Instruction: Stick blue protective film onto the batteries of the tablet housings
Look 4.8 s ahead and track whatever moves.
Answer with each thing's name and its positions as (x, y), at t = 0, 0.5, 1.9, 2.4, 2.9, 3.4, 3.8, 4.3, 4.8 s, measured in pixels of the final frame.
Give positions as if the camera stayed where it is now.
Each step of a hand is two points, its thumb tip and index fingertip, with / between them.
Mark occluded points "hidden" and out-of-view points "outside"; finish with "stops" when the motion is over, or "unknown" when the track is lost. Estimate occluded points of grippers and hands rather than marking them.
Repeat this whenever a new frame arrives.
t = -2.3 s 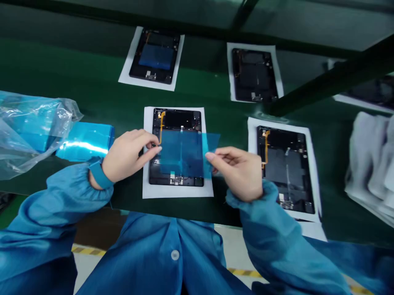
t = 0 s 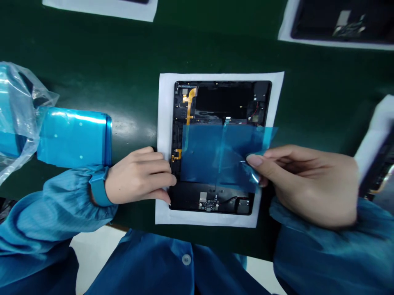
translucent blue film: (223, 154) (221, 154) (220, 155) (214, 149) (214, 145) (205, 147) (199, 144) (200, 147) (205, 148)
left hand: (176, 203)/(172, 183) (175, 203)/(171, 183) (175, 202)/(171, 183) (174, 170)/(176, 156) (204, 154)/(223, 148) (179, 158)/(181, 110) (176, 179)/(170, 107) stops
right hand: (245, 158)/(252, 159) (244, 158)/(252, 161) (241, 162)/(251, 161) (248, 145)/(246, 144) (261, 133)/(250, 139) (205, 163)/(199, 143) (178, 169)/(180, 129) (194, 162)/(202, 122) (207, 186)/(205, 148)

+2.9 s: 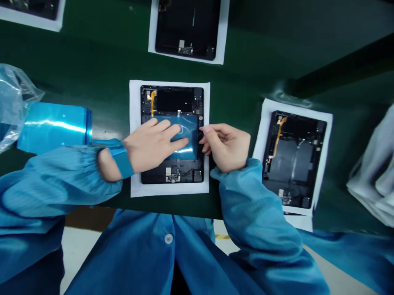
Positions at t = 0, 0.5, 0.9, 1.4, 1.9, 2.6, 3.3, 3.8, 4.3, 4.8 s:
black tablet housing on white sheet: (172, 134) (172, 134) (172, 134) (172, 134) (172, 134) (172, 134) (168, 142) (150, 88) outside outside
black tablet housing on white sheet: (187, 27) (187, 27) (187, 27) (187, 27) (187, 27) (187, 27) (187, 27) (187, 27) outside outside
translucent blue film: (179, 137) (171, 138) (167, 137) (168, 139) (171, 139) (171, 137) (167, 139) (149, 92) outside outside
left hand: (170, 142)/(185, 139) (152, 147)/(153, 110) (150, 163)/(145, 108) (150, 163)/(145, 107) (149, 164)/(145, 106) (152, 147)/(147, 102) (163, 75)/(159, 80) outside/(121, 3) (57, 2)/outside outside
right hand: (202, 125)/(200, 131) (169, 148)/(166, 135) (151, 155)/(153, 125) (163, 148)/(169, 120) (172, 165)/(172, 139) (201, 169)/(195, 148) (203, 153)/(204, 137) (188, 117)/(181, 124) (242, 29)/(238, 39) (200, 51)/(199, 47)

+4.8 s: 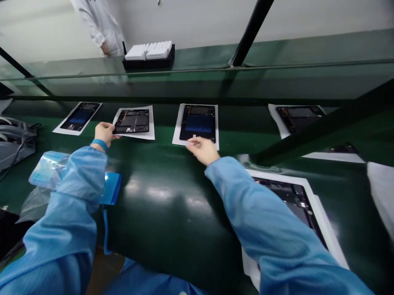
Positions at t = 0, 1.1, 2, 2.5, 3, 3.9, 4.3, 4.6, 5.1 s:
black tablet housing on white sheet: (198, 123) (124, 134) stops
black tablet housing on white sheet: (132, 121) (174, 201) (178, 197) stops
translucent blue film: (199, 124) (149, 158) stops
translucent blue film: hidden (109, 186) (122, 219) (90, 175) (94, 196) (156, 235) (177, 201) (185, 192) (186, 201)
pale blue backing sheet: hidden hidden hidden (79, 288) (100, 260) hidden hidden hidden hidden
left hand: (115, 127)/(114, 127) (120, 189)/(107, 189) (123, 228)/(119, 231) (69, 186)/(67, 191) (82, 206)/(74, 212) (145, 228)/(145, 228) (153, 195)/(155, 186) (154, 215)/(156, 207) (155, 220)/(157, 210)
right hand: (188, 145)/(188, 142) (190, 210)/(200, 219) (117, 243)/(128, 228) outside/(110, 285) (93, 274)/(99, 280) (167, 239)/(162, 231) (193, 202)/(196, 202) (195, 194)/(201, 195) (195, 202)/(199, 202)

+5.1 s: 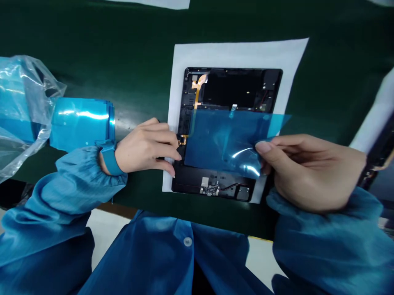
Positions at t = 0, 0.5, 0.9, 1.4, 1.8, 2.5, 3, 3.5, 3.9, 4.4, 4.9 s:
translucent blue film: (231, 143) (232, 142) (230, 142) (227, 141) (226, 141) (227, 140) (223, 144) (211, 142) (211, 143) (217, 146) (214, 138)
left hand: (179, 176)/(178, 159) (182, 175)/(177, 159) (182, 175)/(178, 159) (180, 174)/(177, 158) (178, 174)/(177, 158) (203, 141)/(224, 138) (191, 136)/(205, 98) (181, 162)/(189, 102) (179, 161)/(190, 103) (181, 161)/(191, 102) (180, 159)/(190, 100)
right hand: (253, 146)/(260, 144) (250, 147)/(260, 145) (251, 145)/(260, 144) (249, 144)/(254, 145) (248, 144)/(253, 143) (275, 127)/(267, 129) (250, 144)/(236, 134) (192, 149)/(196, 114) (201, 164)/(205, 127) (192, 201)/(192, 158) (237, 152)/(247, 113)

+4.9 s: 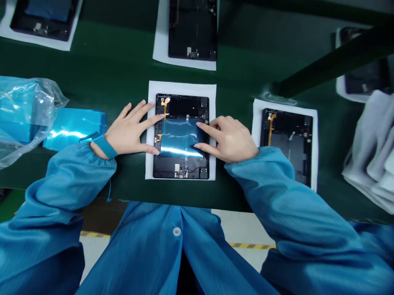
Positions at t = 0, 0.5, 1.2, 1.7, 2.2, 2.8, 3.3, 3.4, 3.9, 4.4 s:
black tablet housing on white sheet: (182, 137) (182, 137) (177, 136) (210, 36) stops
black tablet housing on white sheet: (193, 29) (193, 29) (193, 29) (193, 29) (151, 14) (145, 85) (164, 142) (165, 143) (169, 136) (169, 136)
translucent blue film: (182, 138) (182, 138) (179, 136) (210, 37) stops
translucent blue film: hidden hidden hidden hidden hidden hidden (83, 133) (82, 133) (76, 136) (121, 158)
left hand: (160, 153)/(163, 113) (158, 152)/(162, 114) (182, 81)/(178, 85) outside (118, 33)/(117, 29) (105, 101)/(101, 102) (99, 137)/(84, 137) (96, 136)/(84, 137) (74, 136)/(69, 144) (113, 166)/(107, 172)
right hand: (196, 145)/(199, 123) (200, 174)/(197, 153) (207, 150)/(216, 127) (235, 68)/(228, 72) unknown

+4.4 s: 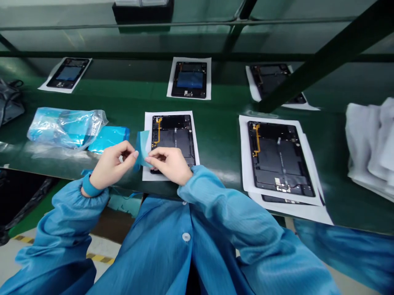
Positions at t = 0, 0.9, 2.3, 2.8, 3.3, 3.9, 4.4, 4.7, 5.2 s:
translucent blue film: (141, 149) (89, 132) (179, 137) (179, 144) stops
left hand: (136, 152)/(131, 158) (80, 146)/(74, 146) (156, 144)/(156, 143) (158, 154)/(157, 157) stops

